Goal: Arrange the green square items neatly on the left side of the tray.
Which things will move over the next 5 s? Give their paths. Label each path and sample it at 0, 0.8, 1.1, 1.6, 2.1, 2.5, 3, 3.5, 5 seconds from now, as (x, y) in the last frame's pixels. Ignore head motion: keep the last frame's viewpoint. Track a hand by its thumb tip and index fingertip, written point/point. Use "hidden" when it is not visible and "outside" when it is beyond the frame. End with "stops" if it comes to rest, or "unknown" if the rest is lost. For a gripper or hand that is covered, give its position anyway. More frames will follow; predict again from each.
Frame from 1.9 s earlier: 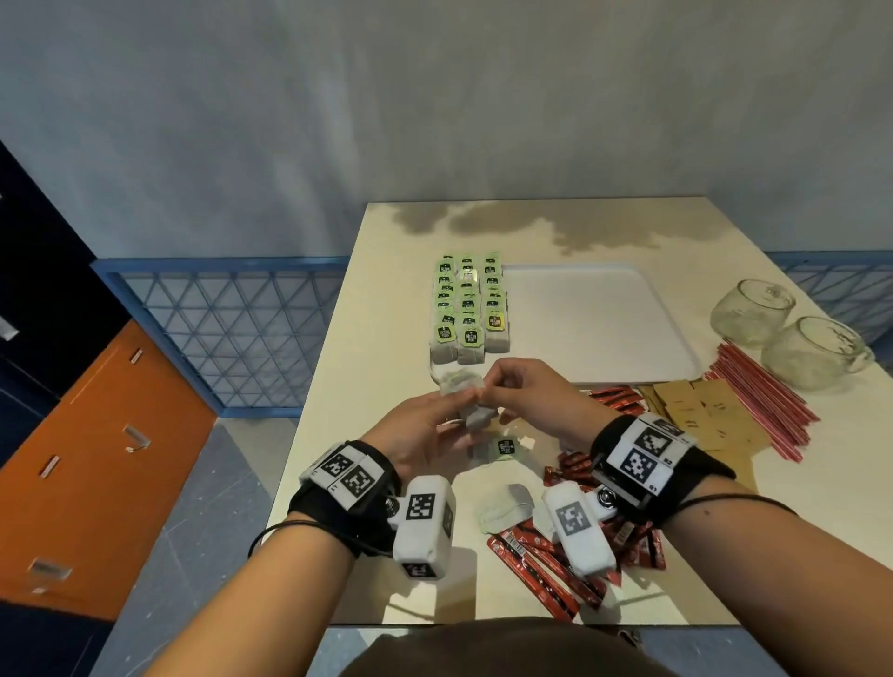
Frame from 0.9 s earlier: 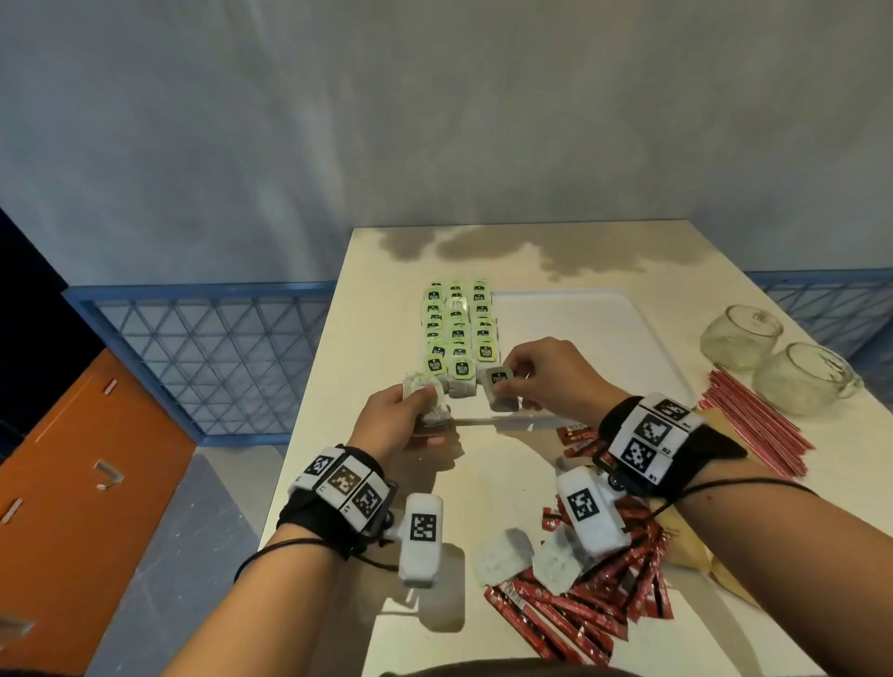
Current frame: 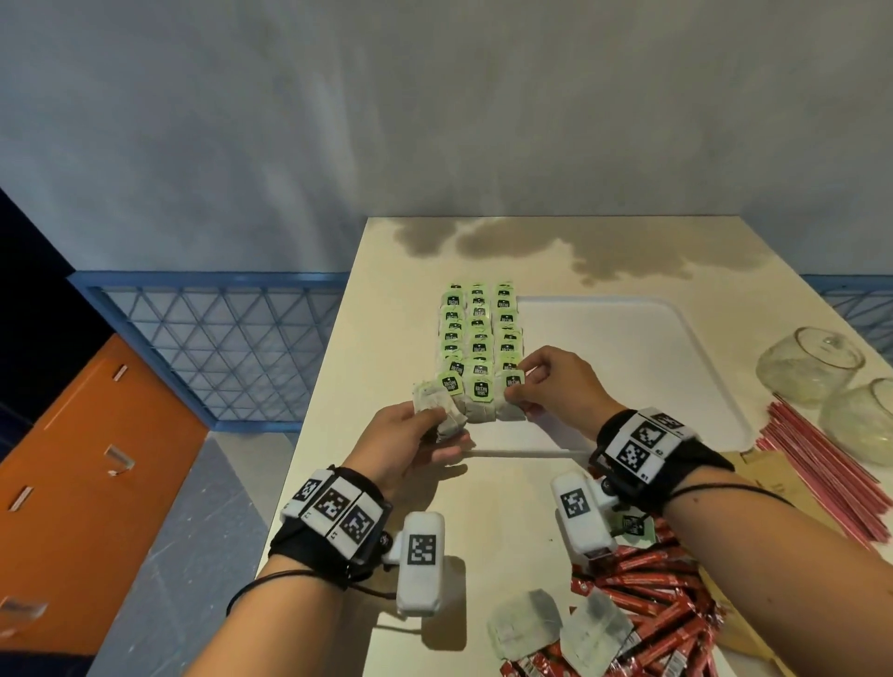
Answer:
bunch of tea bags: (440, 408) (483, 410) (475, 405) (407, 396) (393, 396) (442, 390) (476, 394) (449, 400) hidden
green-tagged tea bag: hidden hidden hidden (498, 411) (452, 399) stops
left hand: (443, 416)/(456, 423) (495, 407)/(494, 437) (491, 407)/(489, 433) (422, 394)/(434, 398) (396, 397)/(409, 401) (451, 393)/(458, 394) (496, 393)/(501, 408) (485, 410)/(483, 415) (499, 381)/(495, 387)
right hand: (507, 394)/(521, 374) (499, 395)/(516, 409) (502, 386)/(498, 406) (509, 397)/(514, 402) (463, 383)/(468, 387) (461, 380)/(467, 384) (495, 373)/(492, 394) (504, 400)/(506, 400) (505, 395)/(499, 391)

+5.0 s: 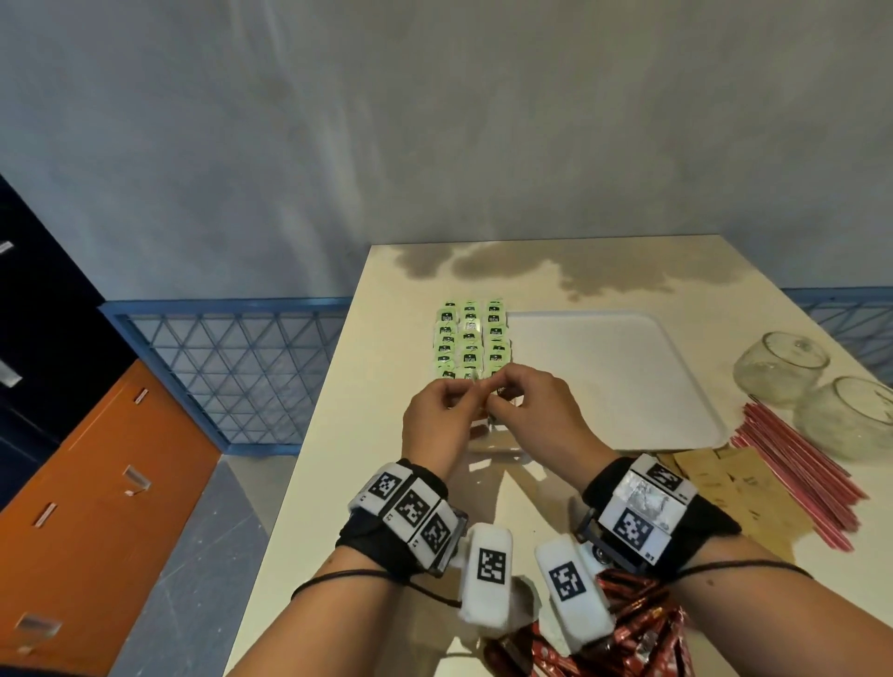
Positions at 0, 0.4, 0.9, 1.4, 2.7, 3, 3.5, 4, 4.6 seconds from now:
green-tagged tea bag: (483, 402) (498, 413) (500, 412) stops
green-tagged tea bag: hidden hidden hidden (601, 515) (601, 515) (601, 515) (599, 509) (543, 437) (445, 423)
green-tagged tea bag: (522, 603) (522, 603) (522, 603) (522, 603) (578, 462) (562, 457) (523, 465) (418, 423) (385, 426)
green-tagged tea bag: (570, 615) (570, 615) (570, 615) (570, 615) (592, 476) (574, 472) (538, 482) (434, 435) (399, 439)
left hand: (481, 382)/(479, 389) (485, 407)/(484, 410) (473, 415)/(469, 402) (506, 514)/(510, 488) (564, 468)/(554, 447) (574, 456)/(572, 461) (529, 460)/(528, 460) (426, 418)/(425, 424) (389, 419)/(385, 427)
right hand: (487, 395)/(481, 391) (510, 407)/(511, 414) (512, 407)/(518, 412) (529, 497)/(525, 479) (595, 473)/(594, 479) (583, 470)/(593, 457) (599, 521)/(607, 490) (531, 414)/(535, 421) (448, 421)/(439, 409)

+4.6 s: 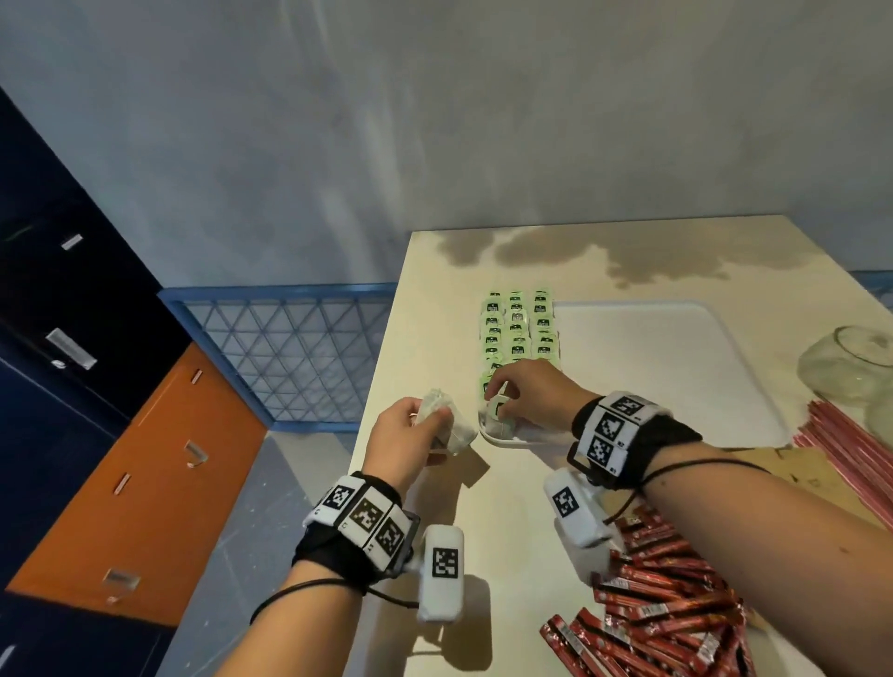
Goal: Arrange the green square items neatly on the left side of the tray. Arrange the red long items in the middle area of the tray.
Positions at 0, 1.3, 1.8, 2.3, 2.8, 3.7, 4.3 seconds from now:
green-tagged tea bag: (440, 417) (538, 399) (535, 403) (460, 405) (505, 397) (552, 361) (556, 411)
green-tagged tea bag: (453, 430) (560, 417) (573, 416) (533, 417) (535, 415) stops
left hand: (444, 410)/(440, 418) (558, 404)/(569, 418) (551, 399)/(554, 409) (459, 414)/(474, 416) (494, 391)/(496, 383) (546, 363)/(556, 369) (539, 423)/(527, 412)
right hand: (499, 412)/(490, 401) (566, 414)/(573, 420) (580, 409)/(583, 414) (540, 411)/(543, 418) (526, 380)/(528, 384) (560, 369)/(564, 366) (553, 418)/(579, 408)

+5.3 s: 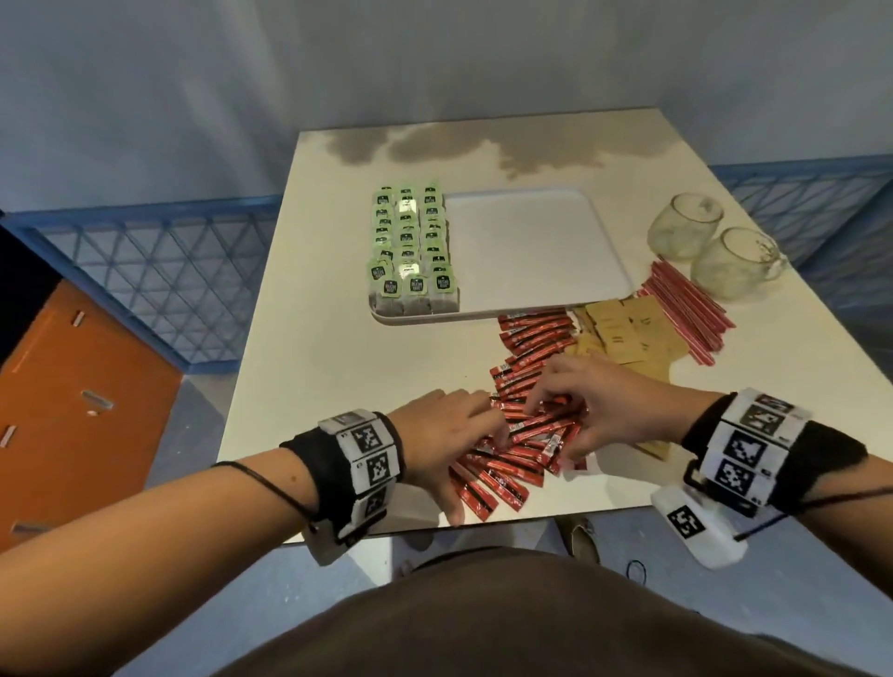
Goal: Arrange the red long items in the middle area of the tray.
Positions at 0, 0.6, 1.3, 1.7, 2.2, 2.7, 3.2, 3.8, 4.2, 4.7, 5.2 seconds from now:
pile of red coffee sachets: (519, 419) (506, 379) (508, 353) stops
bunch of red coffee sachets: hidden hidden (407, 269) (416, 244) (377, 218) (409, 193) (389, 176) (390, 199) (419, 205) (376, 206) (421, 226)
red Nescafe sachet: hidden hidden (482, 280) (446, 239) (450, 238) (453, 215) (482, 195) (469, 200) stops
left hand: (469, 523)/(500, 441) (478, 403)/(468, 379) (415, 296)/(423, 294) (460, 255)/(452, 263) (416, 220)/(419, 237) (444, 209)/(438, 220) (402, 185)/(411, 192) (399, 194)/(412, 205) (432, 193)/(444, 211) (403, 215)/(404, 234) (446, 231)/(448, 247)
right hand: (556, 467)/(522, 412) (515, 394)/(508, 377) (503, 288)/(515, 303) (461, 247)/(453, 263) (477, 243)/(466, 261) (457, 216)/(463, 227) (509, 192)/(509, 200) (489, 186)/(501, 191) (433, 195)/(434, 208) (484, 195)/(481, 209) (462, 213)/(453, 223)

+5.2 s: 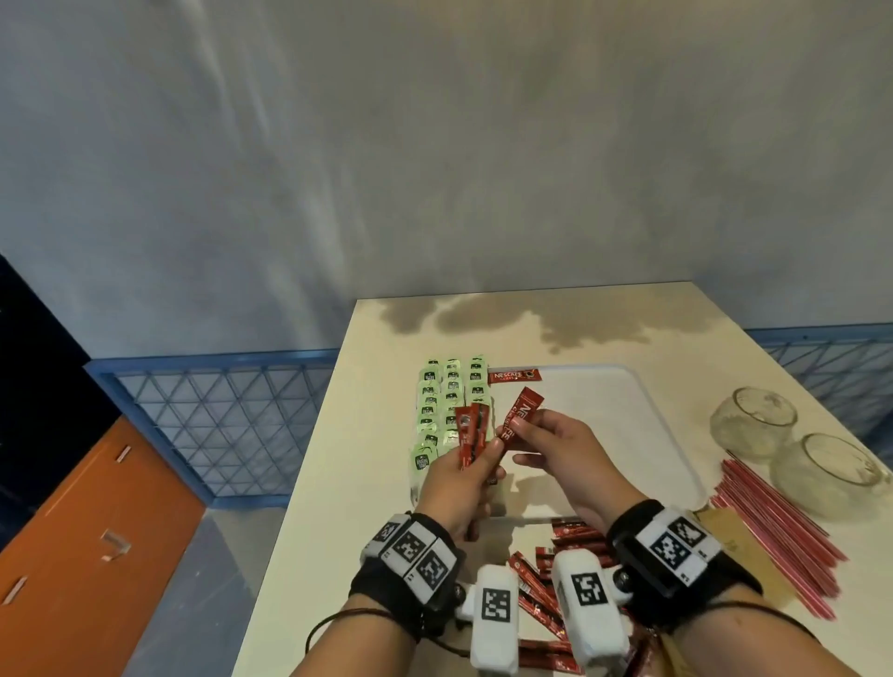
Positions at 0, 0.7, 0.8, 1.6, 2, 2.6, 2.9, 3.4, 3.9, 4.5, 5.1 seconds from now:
bunch of red coffee sachets: (472, 431) (453, 398) (454, 396) (434, 384) (451, 400) (449, 409) (433, 420) (451, 413) (438, 392) (437, 390) (434, 421)
red Nescafe sachet: (518, 417) (502, 428) (503, 426) (514, 386) stops
red Nescafe sachet: hidden hidden hidden hidden hidden (482, 415) (496, 423) (503, 432) (526, 393) (515, 390) (515, 388)
left hand: (497, 439)/(499, 454) (478, 412)/(476, 423) (479, 408)/(477, 421) (444, 400)/(442, 413) (459, 405)/(462, 414) (463, 418)/(464, 416) (454, 421)/(466, 440) (480, 426)/(479, 437) (462, 396)/(465, 408) (457, 395)/(462, 401) (465, 416)/(466, 427)
right hand: (514, 420)/(504, 426) (517, 422)/(525, 430) (525, 419)/(524, 428) (534, 376)/(546, 375) (530, 368)/(539, 375) (507, 417)/(504, 420) (518, 424)/(526, 400) (502, 434)/(505, 435) (554, 394)/(550, 400) (534, 394)/(538, 396) (525, 373)/(528, 389)

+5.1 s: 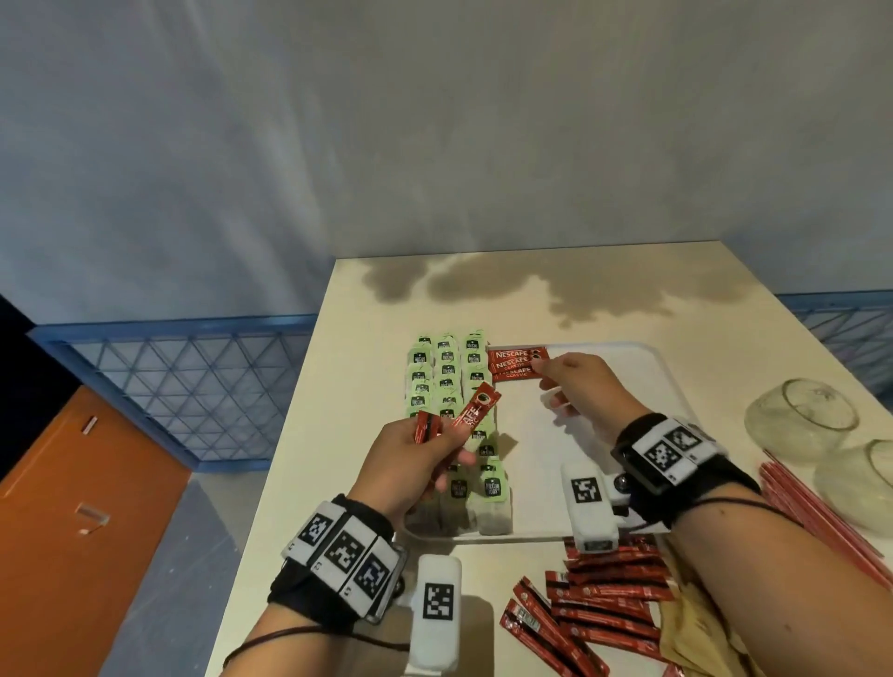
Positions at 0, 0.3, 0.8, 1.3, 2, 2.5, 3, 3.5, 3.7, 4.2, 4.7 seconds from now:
bunch of red coffee sachets: (426, 427) (437, 437) (430, 453) (424, 436) hidden hidden hidden hidden hidden hidden hidden
red Nescafe sachet: (470, 416) (490, 435) (483, 461) (505, 425) (524, 383) stops
red Nescafe sachet: hidden hidden hidden hidden (419, 412) (449, 425) (501, 448) (499, 464) (492, 466) (536, 403) (528, 394)
left hand: (465, 422)/(465, 434) (487, 441)/(485, 441) (481, 464)/(479, 465) (474, 425)/(463, 421) (417, 400)/(428, 401) (442, 429)/(448, 424) (491, 452)/(492, 440) (476, 471)/(469, 448) (494, 471)/(479, 453) (461, 404)/(470, 398) (447, 395)/(456, 391)
right hand: (535, 361)/(538, 379) (512, 411)/(504, 419) (505, 467)/(505, 471) (547, 423)/(535, 421) (546, 377)/(559, 387) (549, 369)/(567, 381) (517, 429)/(514, 430) (531, 473)/(526, 431) (509, 467)/(512, 454) (573, 398)/(568, 404) (550, 382)/(567, 373)

